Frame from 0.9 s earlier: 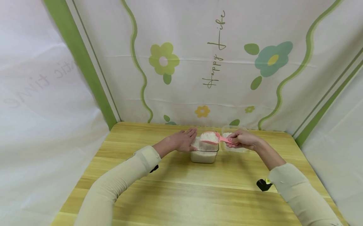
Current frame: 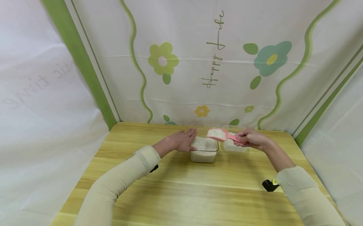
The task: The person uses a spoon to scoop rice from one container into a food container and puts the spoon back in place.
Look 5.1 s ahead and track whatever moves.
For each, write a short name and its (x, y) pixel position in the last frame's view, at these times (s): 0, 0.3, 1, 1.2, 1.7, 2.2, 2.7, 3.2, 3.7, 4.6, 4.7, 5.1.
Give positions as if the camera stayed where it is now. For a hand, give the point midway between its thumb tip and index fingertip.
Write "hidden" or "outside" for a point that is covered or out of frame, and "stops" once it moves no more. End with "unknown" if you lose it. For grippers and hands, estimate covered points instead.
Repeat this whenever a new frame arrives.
pink plastic scoop: (223, 135) (227, 135) (241, 135) (244, 135) (249, 137) (250, 137) (251, 136) (250, 135) (249, 133) (247, 130) stops
right hand: (236, 140) (239, 140) (255, 141) (257, 142) (263, 141) (264, 140) (266, 138) (264, 138) (263, 136) (259, 133) (260, 133) (257, 134)

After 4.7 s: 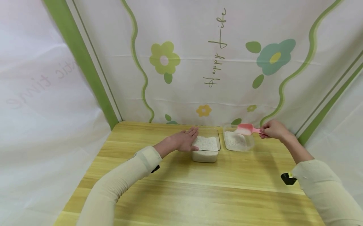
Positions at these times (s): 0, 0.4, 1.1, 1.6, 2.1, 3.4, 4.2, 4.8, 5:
pink plastic scoop: (250, 129) (247, 130) (247, 129) (242, 127) (216, 134) (207, 139) (208, 141) (211, 144) (210, 144)
right hand: (262, 133) (259, 133) (261, 130) (257, 128) (230, 134) (213, 137) (216, 141) (221, 145) (220, 146)

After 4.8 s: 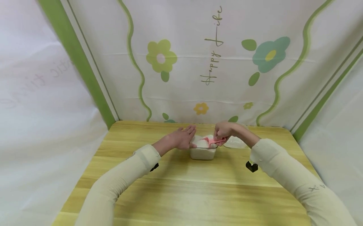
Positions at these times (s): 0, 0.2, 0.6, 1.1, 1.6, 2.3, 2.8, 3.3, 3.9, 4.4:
pink plastic scoop: (208, 142) (208, 142) (209, 142) (211, 141) (212, 140) (215, 137) (219, 134) (226, 132) (242, 130) (252, 131)
right hand: (218, 142) (218, 143) (218, 144) (221, 145) (223, 145) (226, 142) (230, 141) (238, 138) (255, 137) (263, 138)

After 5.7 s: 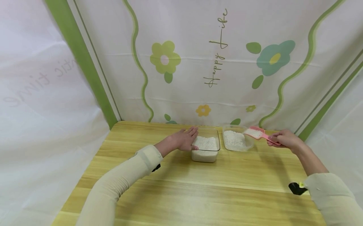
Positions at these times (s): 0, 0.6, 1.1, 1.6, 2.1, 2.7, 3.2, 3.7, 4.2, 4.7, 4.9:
pink plastic scoop: (260, 134) (258, 133) (256, 132) (254, 132) (254, 133) (251, 132) (239, 128) (218, 134) (211, 136) (208, 138) (207, 138)
right hand: (272, 138) (267, 139) (266, 139) (264, 139) (266, 139) (264, 138) (252, 132) (231, 135) (221, 132) (213, 130) (211, 131)

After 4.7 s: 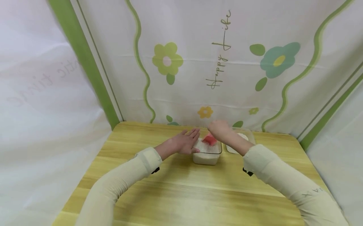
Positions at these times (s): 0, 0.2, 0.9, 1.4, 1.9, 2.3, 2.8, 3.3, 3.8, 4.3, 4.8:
pink plastic scoop: (210, 140) (208, 140) (206, 142) (207, 144) (208, 145) (210, 144) (216, 142) (218, 141) (220, 138) (223, 138) (236, 139)
right hand: (215, 133) (213, 134) (214, 140) (214, 143) (218, 143) (223, 144) (227, 144) (230, 143) (232, 142) (236, 143) (248, 145)

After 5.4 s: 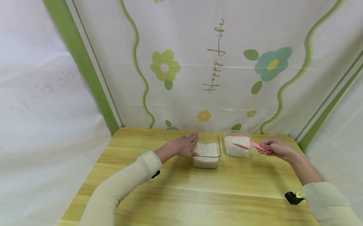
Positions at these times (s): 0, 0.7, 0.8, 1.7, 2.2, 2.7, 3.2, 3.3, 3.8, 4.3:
pink plastic scoop: (247, 143) (250, 143) (251, 143) (250, 140) (249, 140) (250, 140) (254, 140) (254, 140) (254, 139) (237, 134)
right hand: (259, 148) (264, 146) (264, 145) (262, 143) (261, 143) (263, 141) (267, 142) (267, 142) (266, 142) (251, 134)

